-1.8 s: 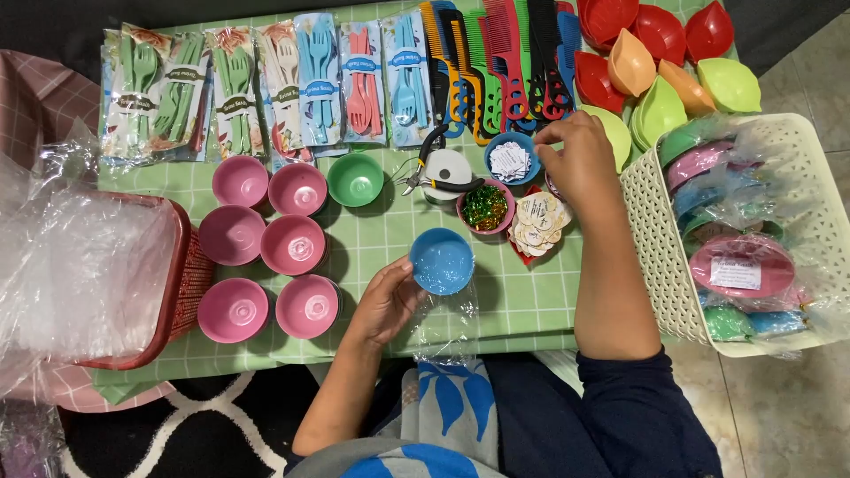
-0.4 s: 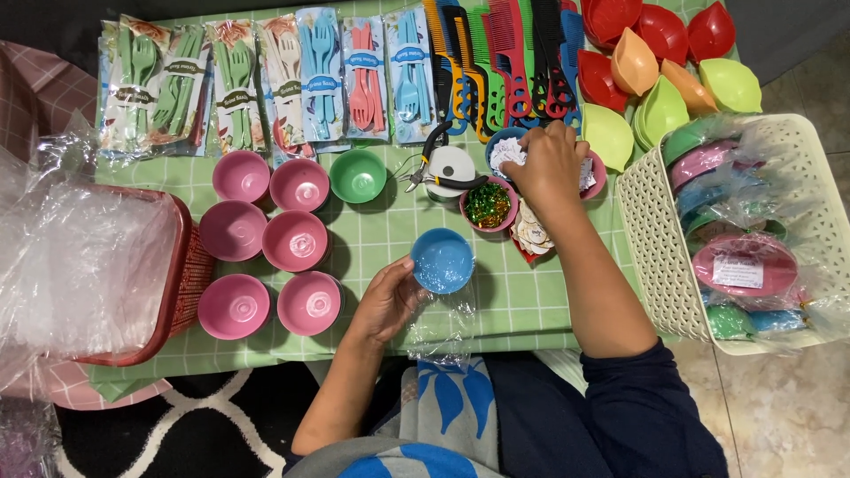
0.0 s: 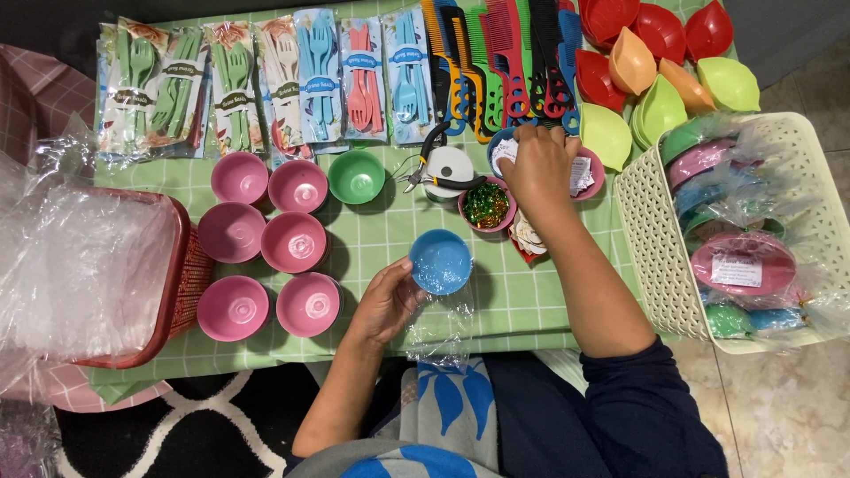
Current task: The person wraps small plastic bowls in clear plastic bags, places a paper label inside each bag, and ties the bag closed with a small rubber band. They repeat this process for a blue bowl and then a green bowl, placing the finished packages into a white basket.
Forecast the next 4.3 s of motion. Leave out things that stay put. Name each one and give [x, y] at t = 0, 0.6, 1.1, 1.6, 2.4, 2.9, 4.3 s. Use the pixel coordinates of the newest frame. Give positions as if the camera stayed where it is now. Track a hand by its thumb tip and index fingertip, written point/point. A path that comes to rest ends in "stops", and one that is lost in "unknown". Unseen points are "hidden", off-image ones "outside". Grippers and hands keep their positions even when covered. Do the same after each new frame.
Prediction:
white printed paper label: hidden hidden [521, 147] [523, 156] [494, 170] [437, 234] [438, 254]
left hand: [410, 266]/[426, 251] [410, 263]/[428, 251] [410, 263]/[427, 252] [411, 263]/[427, 251] [411, 260]/[425, 243] [412, 258]/[417, 235] [394, 267]/[396, 252]
right hand: [504, 162]/[518, 142] [505, 164]/[512, 156] [511, 156]/[521, 147] [534, 160]/[523, 153] [505, 170]/[499, 152] [450, 220]/[442, 225] [456, 249]/[453, 244]

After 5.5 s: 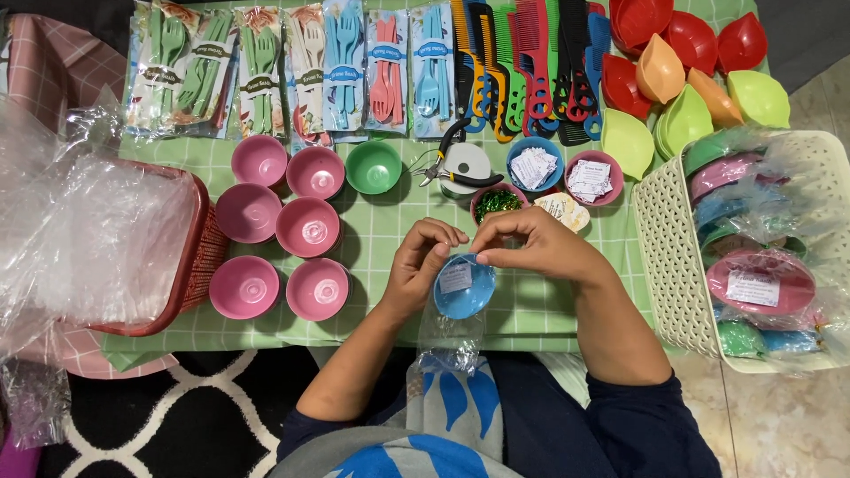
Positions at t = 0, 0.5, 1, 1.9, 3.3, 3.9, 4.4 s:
small blue plastic bowl: [464, 285] [460, 258] [460, 261] [450, 295] [457, 249] [462, 248] [463, 287]
clear plastic bag: [454, 313] [449, 283] [450, 282] [448, 295] [469, 238] [473, 232] [463, 270]
white printed paper label: [456, 278] [460, 259] [460, 261] [450, 295] [455, 242] [457, 240] [463, 280]
left hand: [444, 243]/[447, 245] [451, 257]/[465, 237] [450, 253]/[463, 232] [453, 254]/[470, 239] [411, 219]/[482, 274] [425, 231]/[470, 256] [471, 269]/[473, 231]
right hand: [474, 260]/[472, 259] [480, 227]/[476, 223] [474, 236]/[474, 231] [463, 261]/[463, 251] [491, 226]/[493, 216] [491, 223]/[494, 213] [475, 256]/[461, 240]

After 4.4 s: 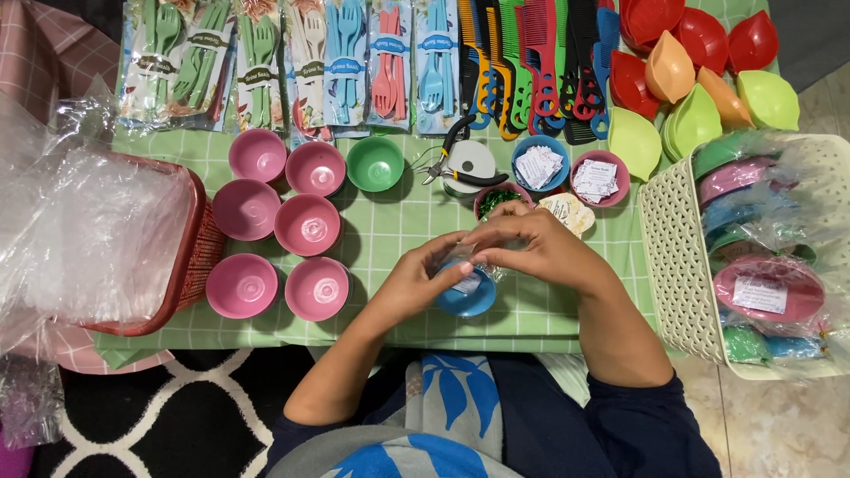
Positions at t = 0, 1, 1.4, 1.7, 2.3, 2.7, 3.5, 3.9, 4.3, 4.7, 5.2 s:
small blue plastic bowl: [465, 289] [473, 253] [471, 239] [464, 242] [480, 242] [475, 253] [456, 265] [468, 252] [458, 268] [468, 299] [462, 277]
clear plastic bag: [465, 272] [471, 234] [468, 222] [463, 229] [476, 225] [471, 231] [455, 249] [471, 233] [474, 244] [487, 281] [472, 260]
white printed paper label: [465, 283] [471, 250] hidden hidden hidden [474, 253] [470, 257] [468, 260] [453, 276] [454, 306] [454, 284]
left hand: [473, 271]/[476, 232] [435, 227]/[437, 225] [433, 211]/[444, 204] [432, 213]/[430, 213] [438, 212]/[445, 207] [423, 209]/[434, 212] [413, 211]/[425, 210] [447, 220]/[469, 220] [445, 224]/[463, 223] [472, 261]/[488, 260] [450, 226]/[471, 222]
right hand: [478, 258]/[463, 243] [490, 207]/[492, 209] [488, 203]/[483, 213] [489, 204]/[491, 205] [498, 186]/[493, 195] [499, 190]/[492, 200] [493, 214]/[484, 222] [517, 200]/[504, 208] [516, 190]/[525, 167] [485, 242]/[474, 238] [483, 219]/[469, 231]

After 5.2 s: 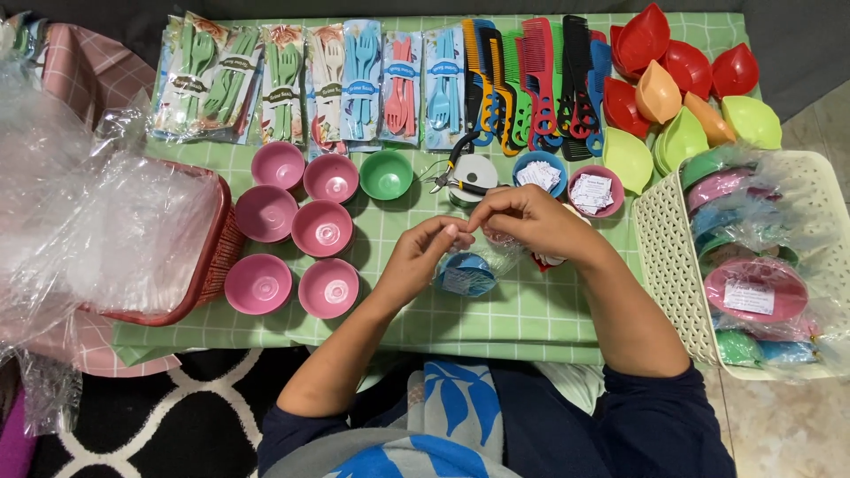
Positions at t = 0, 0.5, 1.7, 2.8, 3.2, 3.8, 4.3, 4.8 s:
small blue plastic bowl: [466, 275] [469, 266] [478, 270] [461, 252] [463, 249] [466, 250] [456, 240] [459, 243]
clear plastic bag: [475, 259] [480, 251] [488, 258] [458, 242] [459, 235] stops
left hand: [455, 227]/[475, 224] [479, 231]/[481, 231] [487, 243]/[481, 237] [438, 210]/[438, 219] [439, 212]/[447, 217] [457, 227]/[445, 225] [443, 217]/[439, 221] [441, 213]/[442, 222]
right hand: [486, 221]/[472, 230] [490, 220]/[477, 223] [489, 232]/[492, 233] [444, 224]/[444, 214] [458, 213]/[451, 212] [469, 208]/[451, 201] [451, 224]/[450, 200] [452, 224]/[452, 219]

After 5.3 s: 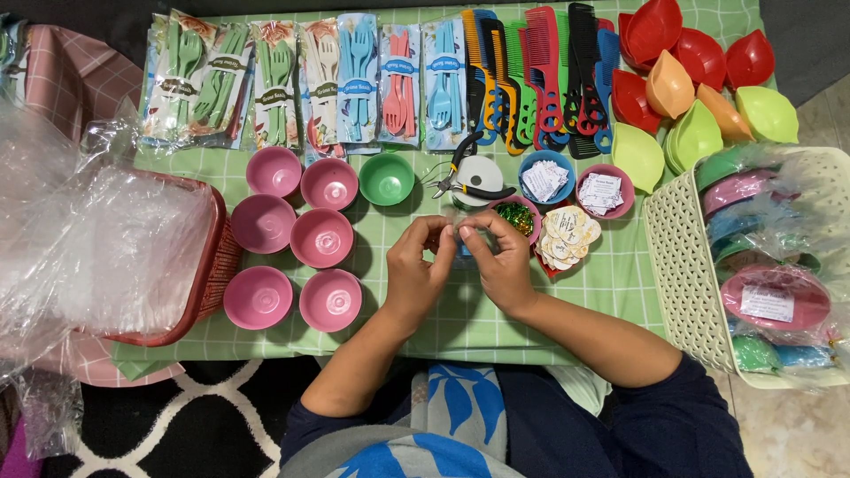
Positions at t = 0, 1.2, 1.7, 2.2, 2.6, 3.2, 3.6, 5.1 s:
left hand: [447, 228]/[449, 229] [467, 235]/[458, 221] [451, 232]/[448, 227] [442, 224]/[445, 234] [442, 222]/[449, 236] [447, 219]/[451, 239] [436, 215]/[445, 239] [443, 218]/[452, 237]
right hand: [463, 226]/[460, 228] [480, 222]/[463, 226] [462, 232]/[458, 225] [459, 235]/[457, 239] [471, 227]/[462, 227] [467, 232]/[456, 238] [462, 235]/[462, 232] [465, 224]/[453, 232]

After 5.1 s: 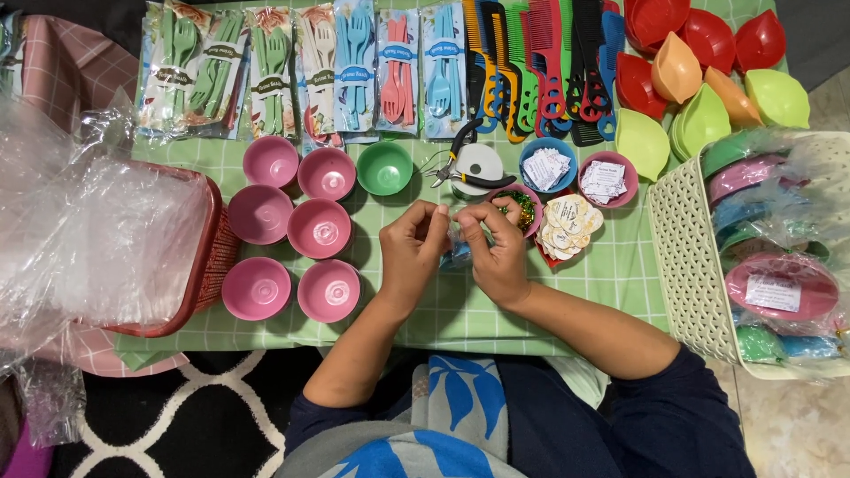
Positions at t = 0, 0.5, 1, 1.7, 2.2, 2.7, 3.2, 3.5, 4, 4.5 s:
small blue plastic bowl: [460, 247] [468, 237] [473, 237] [466, 237] [461, 234] [473, 233] stops
clear plastic bag: [454, 238] [462, 226] [469, 228] [453, 226] [449, 227] [463, 221] [464, 224] [464, 220] [458, 216] [467, 220]
left hand: [441, 208]/[451, 227] [464, 230]/[456, 216] [466, 233]/[462, 223] [434, 214]/[433, 221] [428, 210]/[431, 219] [435, 217]/[454, 213] [458, 223]/[460, 203] [453, 223]/[453, 219] [454, 223]/[447, 209] [456, 228]/[465, 215]
right hand: [464, 214]/[452, 222] [473, 209]/[460, 213] [476, 203]/[469, 217] [451, 229]/[457, 227] [446, 231]/[446, 226] [452, 221]/[464, 222] [465, 219]/[473, 222] [461, 221]/[468, 224] [458, 218]/[458, 213] [464, 217]/[476, 221]

